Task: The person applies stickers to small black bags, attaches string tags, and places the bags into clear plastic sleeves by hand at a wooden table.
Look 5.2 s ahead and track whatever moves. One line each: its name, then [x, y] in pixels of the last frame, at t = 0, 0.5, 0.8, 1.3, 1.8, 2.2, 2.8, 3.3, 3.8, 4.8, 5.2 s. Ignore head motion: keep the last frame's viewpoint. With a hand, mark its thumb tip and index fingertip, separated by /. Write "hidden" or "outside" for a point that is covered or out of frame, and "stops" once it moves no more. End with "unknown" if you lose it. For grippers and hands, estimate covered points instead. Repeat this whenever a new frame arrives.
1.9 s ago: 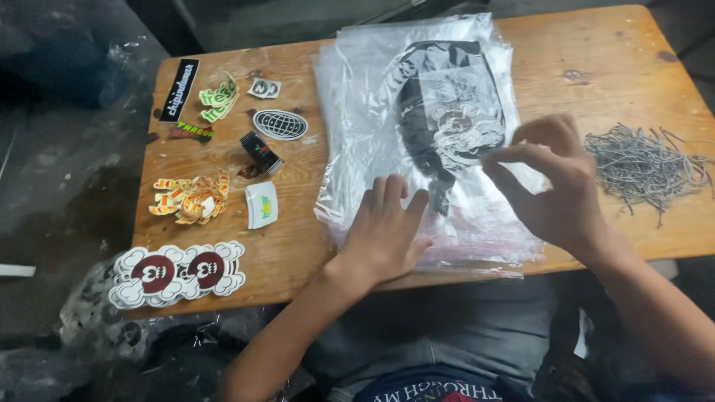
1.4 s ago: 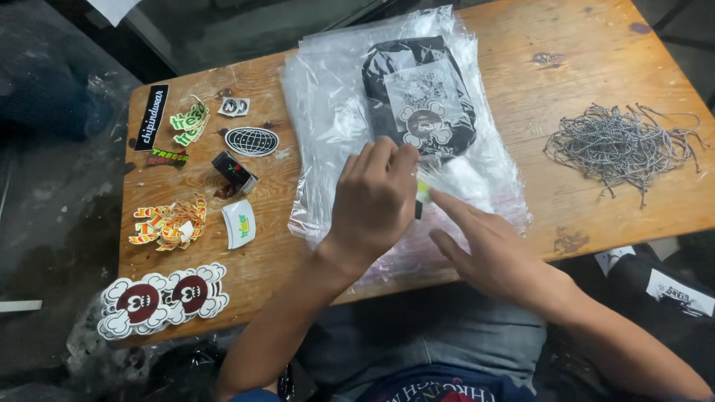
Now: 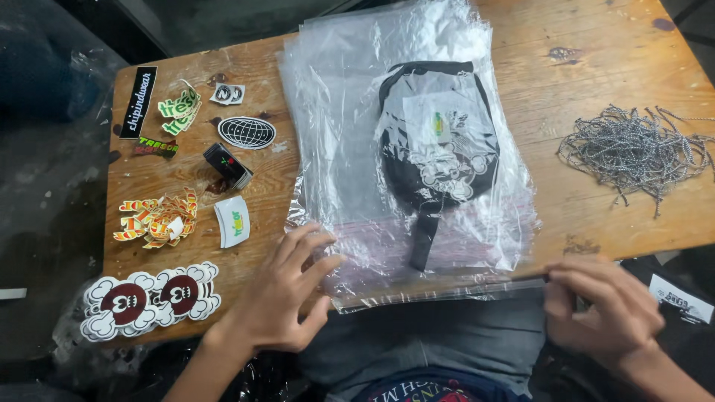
black pouch with white patch and skull tag: [437, 134] [437, 134] [451, 143] [446, 143] [439, 143] [437, 144] [421, 163] outside outside outside outside
clear plastic sleeve: [411, 162] [408, 156] [403, 124] [402, 111] [401, 116] [398, 117] [445, 132] outside outside [173, 400] [183, 398]
left hand: [326, 297]/[342, 257] [341, 266]/[362, 239] [333, 212]/[342, 225] [329, 171]/[324, 177] [366, 215]/[406, 169] [386, 194]/[399, 152] [275, 183]/[213, 108] outside outside [156, 389]/[126, 381] [144, 389]/[129, 379]
right hand: [550, 273]/[546, 269] [523, 241]/[490, 221] [512, 173]/[502, 188] [484, 150]/[484, 176] [487, 153]/[484, 180] [429, 217]/[443, 163] [512, 176]/[510, 138] outside outside outside/[197, 389] outside/[198, 389]

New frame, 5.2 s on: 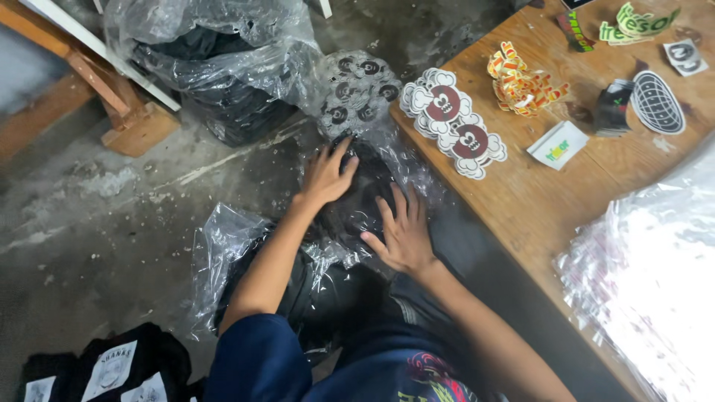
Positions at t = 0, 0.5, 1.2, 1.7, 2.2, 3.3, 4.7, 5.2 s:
black pouch with white patch and skull tag: [363, 195] [356, 190] [351, 190] [405, 182] hidden hidden hidden hidden
clear plastic sleeve: [374, 192] [370, 188] [364, 186] [415, 193] hidden hidden hidden hidden
left hand: [355, 157]/[348, 140] [349, 130]/[331, 139] [329, 130]/[325, 140] [410, 210]/[408, 224] outside outside outside outside
right hand: [361, 237]/[379, 198] [384, 229]/[410, 244] [373, 188]/[411, 224] [500, 329]/[497, 318] outside outside outside outside

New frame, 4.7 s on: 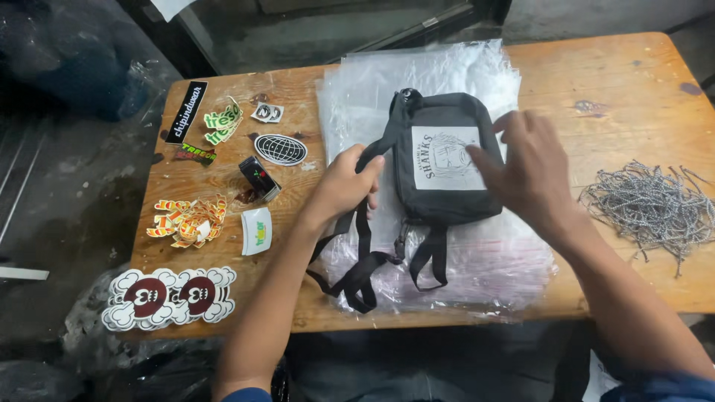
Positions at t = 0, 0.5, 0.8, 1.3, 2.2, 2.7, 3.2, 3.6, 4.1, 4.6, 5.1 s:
black Shanks bag with long strap: [445, 157] [444, 159] [445, 156] [455, 158] [453, 177] [609, 228] outside outside outside hidden hidden
black pouch with Gear5 cartoon patch: outside outside outside outside outside outside outside outside outside [654, 326] [483, 209]
left hand: [382, 159]/[381, 169] [369, 149]/[374, 159] [389, 198]/[388, 178] [391, 123]/[406, 117] [453, 174]/[424, 196] [542, 325]/[557, 253] [479, 269]/[483, 266] [500, 270]/[496, 268] [443, 219]/[448, 230] [390, 183]/[428, 191] [399, 216]/[413, 193]
right hand: [470, 154]/[497, 137] [419, 168]/[428, 181] [459, 146]/[459, 160] [466, 160]/[467, 170] [485, 153]/[482, 166] [686, 239]/[681, 247] outside outside/[703, 393] outside unknown

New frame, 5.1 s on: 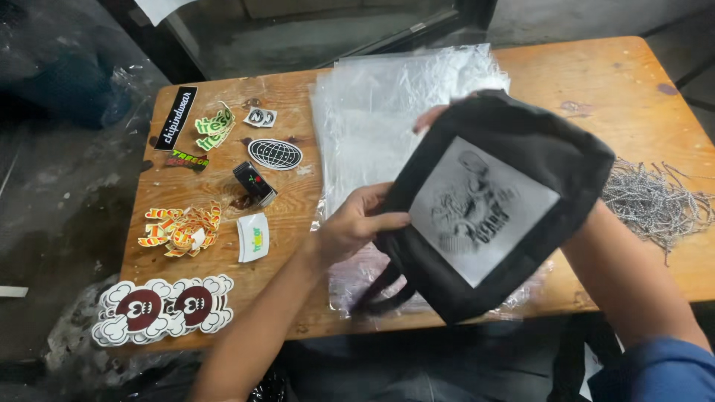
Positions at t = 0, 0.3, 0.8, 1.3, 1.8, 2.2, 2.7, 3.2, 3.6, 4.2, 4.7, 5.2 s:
black pouch with Gear5 cartoon patch: [489, 209] [432, 149] [433, 186] stops
skull and crossbones tag: [193, 306] [193, 306] [193, 306] [193, 306] [193, 306] [193, 306] [172, 287] [148, 265] [361, 148] [415, 163] [415, 168] [417, 168]
gray tag string: hidden hidden hidden [632, 165] [530, 163] hidden hidden hidden hidden hidden [435, 151] [437, 159]
left hand: [409, 217]/[421, 195] [401, 186]/[398, 183] [401, 191]/[385, 214] [404, 195]/[391, 217] [429, 308]/[425, 301] outside outside/[417, 398] outside [360, 181]/[347, 148] [413, 161]/[423, 165] [415, 177]/[428, 153] [415, 179]/[427, 158]
right hand: [513, 99]/[451, 96] [472, 129]/[465, 110] [631, 149]/[621, 152] [644, 162]/[647, 171] [492, 90]/[518, 111] [210, 303]/[219, 270] [124, 369]/[136, 298] [147, 318]/[163, 248] [363, 196]/[380, 130] [453, 154]/[441, 125] [441, 163]/[437, 164] [445, 161]/[440, 164]

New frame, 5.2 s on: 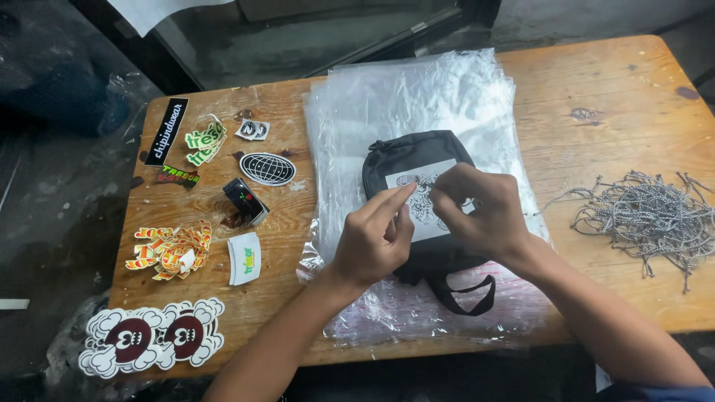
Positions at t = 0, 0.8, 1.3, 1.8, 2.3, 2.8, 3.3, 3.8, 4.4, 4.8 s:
black pouch with Gear5 cartoon patch: [427, 203] [427, 203] [427, 203] [427, 203] [427, 203] [427, 203] [423, 168] [415, 154] stops
skull and crossbones tag: [407, 192] [407, 192] [407, 193] [406, 193] [411, 194] [416, 199] [423, 166] [433, 171] [418, 175] [417, 177]
gray tag string: [426, 185] [423, 188] [423, 188] [423, 187] [427, 185] [455, 186] [461, 164] [476, 188] [453, 190] [439, 191]
left hand: [403, 207]/[416, 184] [405, 209]/[419, 189] [404, 211]/[420, 187] [400, 204]/[415, 184] [400, 206]/[415, 190] [406, 222]/[423, 195] [370, 185]/[359, 158] [437, 251]/[444, 231] [417, 222]/[414, 209] [419, 222]/[416, 211]
right hand: [434, 189]/[430, 191] [428, 192]/[426, 193] [427, 191]/[427, 195] [425, 192]/[421, 176] [440, 185]/[430, 179] [489, 172]/[485, 166] [487, 151]/[479, 149] [461, 197]/[457, 193] [437, 222]/[434, 203] [440, 218]/[441, 203]

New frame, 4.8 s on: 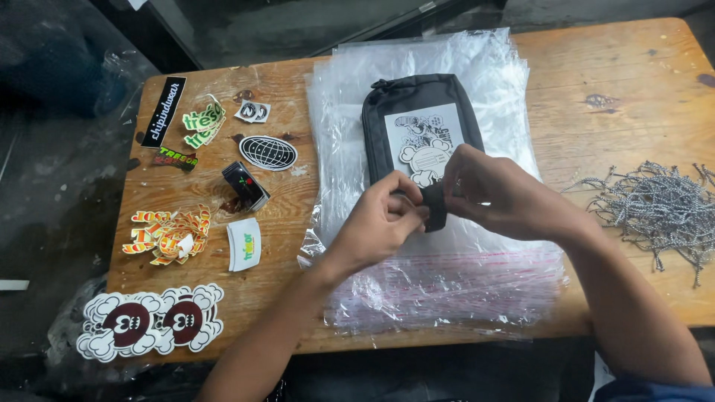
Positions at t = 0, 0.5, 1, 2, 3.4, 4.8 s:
gray tag string: [447, 179] [428, 180] [436, 179] [425, 188] [445, 227] [425, 196]
left hand: [425, 210]/[423, 199] [401, 184]/[410, 173] [405, 179]/[413, 170] [419, 190]/[397, 180] [455, 258]/[446, 268] [415, 199]/[420, 198]
right hand: [448, 206]/[449, 191] [458, 182]/[449, 173] [446, 186]/[439, 171] [425, 193]/[420, 185] [429, 193]/[431, 191] [423, 197]/[433, 198]

